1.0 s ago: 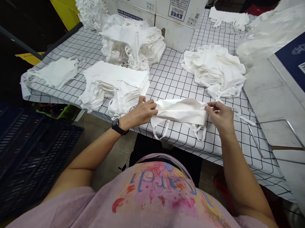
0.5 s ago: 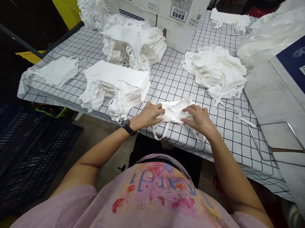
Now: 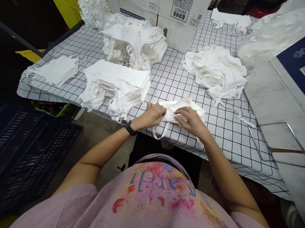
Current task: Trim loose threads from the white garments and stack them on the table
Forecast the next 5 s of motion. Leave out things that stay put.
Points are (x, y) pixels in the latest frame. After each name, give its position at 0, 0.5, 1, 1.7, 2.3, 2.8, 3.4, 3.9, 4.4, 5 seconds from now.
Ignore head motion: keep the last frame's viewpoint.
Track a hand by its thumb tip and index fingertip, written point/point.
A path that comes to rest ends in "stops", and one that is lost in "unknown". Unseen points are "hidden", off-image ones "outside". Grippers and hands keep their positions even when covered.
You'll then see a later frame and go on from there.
white strappy bra top: (175, 111) (176, 118) (179, 114) (203, 90) (243, 110) (218, 110) (182, 118) (182, 111) (183, 111) (185, 110)
left hand: (162, 115)/(163, 117) (180, 111)/(178, 105) (176, 94)/(171, 89) (158, 78)/(155, 79) (149, 67)/(151, 59) (149, 76)/(158, 75) (146, 95)/(150, 89) (154, 94)/(158, 91) (158, 116)/(167, 116) (167, 113)/(168, 113)
right hand: (176, 116)/(173, 115) (178, 117)/(180, 115) (202, 121)/(208, 125) (262, 106)/(254, 103) unknown

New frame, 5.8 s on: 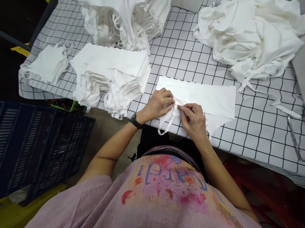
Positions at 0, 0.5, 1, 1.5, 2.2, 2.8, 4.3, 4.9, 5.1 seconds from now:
right hand: (182, 111)/(176, 106) (183, 111)/(176, 107) (183, 111)/(178, 108) (184, 111)/(179, 108) (184, 111)/(178, 108) (218, 114)/(215, 109) (210, 118)/(203, 113) (180, 106)/(177, 106) (180, 105)/(178, 106)

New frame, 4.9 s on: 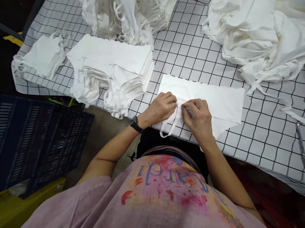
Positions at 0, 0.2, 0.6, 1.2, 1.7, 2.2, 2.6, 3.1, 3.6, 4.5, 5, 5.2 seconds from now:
white strappy bra top: (201, 97) (202, 96) (202, 95) (202, 95) (203, 95) (202, 95) (202, 95) (201, 97) (201, 96) (200, 104) stops
left hand: (175, 105)/(175, 109) (175, 104)/(176, 107) (176, 103)/(175, 105) (179, 103)/(178, 105) (179, 104)/(178, 108) (178, 105)/(178, 108) (175, 106)/(177, 110) (168, 107)/(176, 108) (165, 107)/(173, 107) (181, 113)/(175, 111) (174, 115)/(173, 115) (174, 116)/(172, 117)
right hand: (184, 108)/(181, 107) (185, 107)/(182, 107) (185, 105)/(184, 106) (185, 105)/(185, 107) (185, 105)/(185, 107) (183, 107)/(182, 106) (184, 108)/(180, 107) (188, 110)/(180, 109) (200, 107)/(191, 105) (195, 124)/(190, 118) (188, 122)/(182, 112) (188, 122)/(183, 112)

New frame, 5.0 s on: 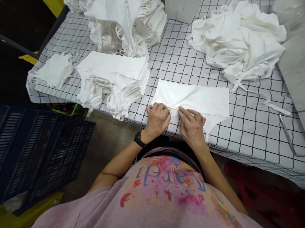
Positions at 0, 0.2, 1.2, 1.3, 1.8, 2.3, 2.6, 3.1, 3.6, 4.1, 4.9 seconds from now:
white strappy bra top: (191, 103) (192, 103) (195, 102) (196, 103) (193, 104) (191, 104) (192, 104) (197, 104) (192, 105) (191, 106) (196, 102)
left hand: (170, 114)/(169, 114) (169, 114)/(168, 115) (169, 114)/(170, 111) (166, 112)/(168, 109) (160, 133)/(159, 135) (164, 138)/(162, 138) (162, 140)/(162, 141) (160, 103)/(162, 100) (157, 85)/(163, 81) (160, 83)/(162, 80) (157, 80)/(161, 78)
right hand: (183, 120)/(177, 110) (183, 119)/(177, 110) (204, 126)/(201, 123) (208, 127)/(205, 123) (200, 147)/(203, 147) (204, 148)/(200, 146) (202, 152)/(200, 154) (229, 109)/(228, 110) (227, 96)/(229, 96) (223, 95)/(225, 92) (230, 93)/(227, 94)

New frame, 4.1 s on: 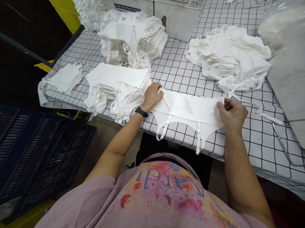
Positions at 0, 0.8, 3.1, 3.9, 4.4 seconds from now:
white strappy bra top: (188, 113) (189, 109) (118, 81) (121, 80) (110, 75)
left hand: (160, 91)/(162, 89) (158, 89)/(161, 87) (85, 61)/(86, 61) (95, 64)/(96, 63) (139, 68)/(142, 70)
right hand: (218, 103)/(220, 101) (224, 102)/(222, 103) (138, 74)/(141, 78) (144, 73)/(147, 73) (205, 78)/(201, 79)

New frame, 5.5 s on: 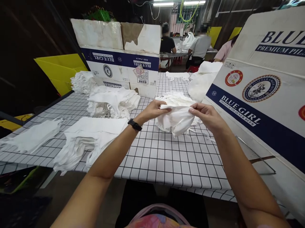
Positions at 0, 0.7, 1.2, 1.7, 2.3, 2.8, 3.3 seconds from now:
white strappy bra top: (177, 118) (167, 134) (166, 137) (168, 139) (162, 139) (158, 154) (168, 140)
left hand: (172, 110)/(168, 113) (148, 113)/(141, 118) (149, 117)/(143, 122) (159, 126)/(165, 139) (164, 127)/(157, 132) (172, 145)/(164, 145) (152, 140)/(149, 139)
right hand: (189, 109)/(189, 112) (192, 115)/(191, 118) (184, 120)/(182, 120) (182, 122)/(183, 123) (177, 128)/(179, 133) (163, 134)/(159, 132) (189, 124)/(190, 125)

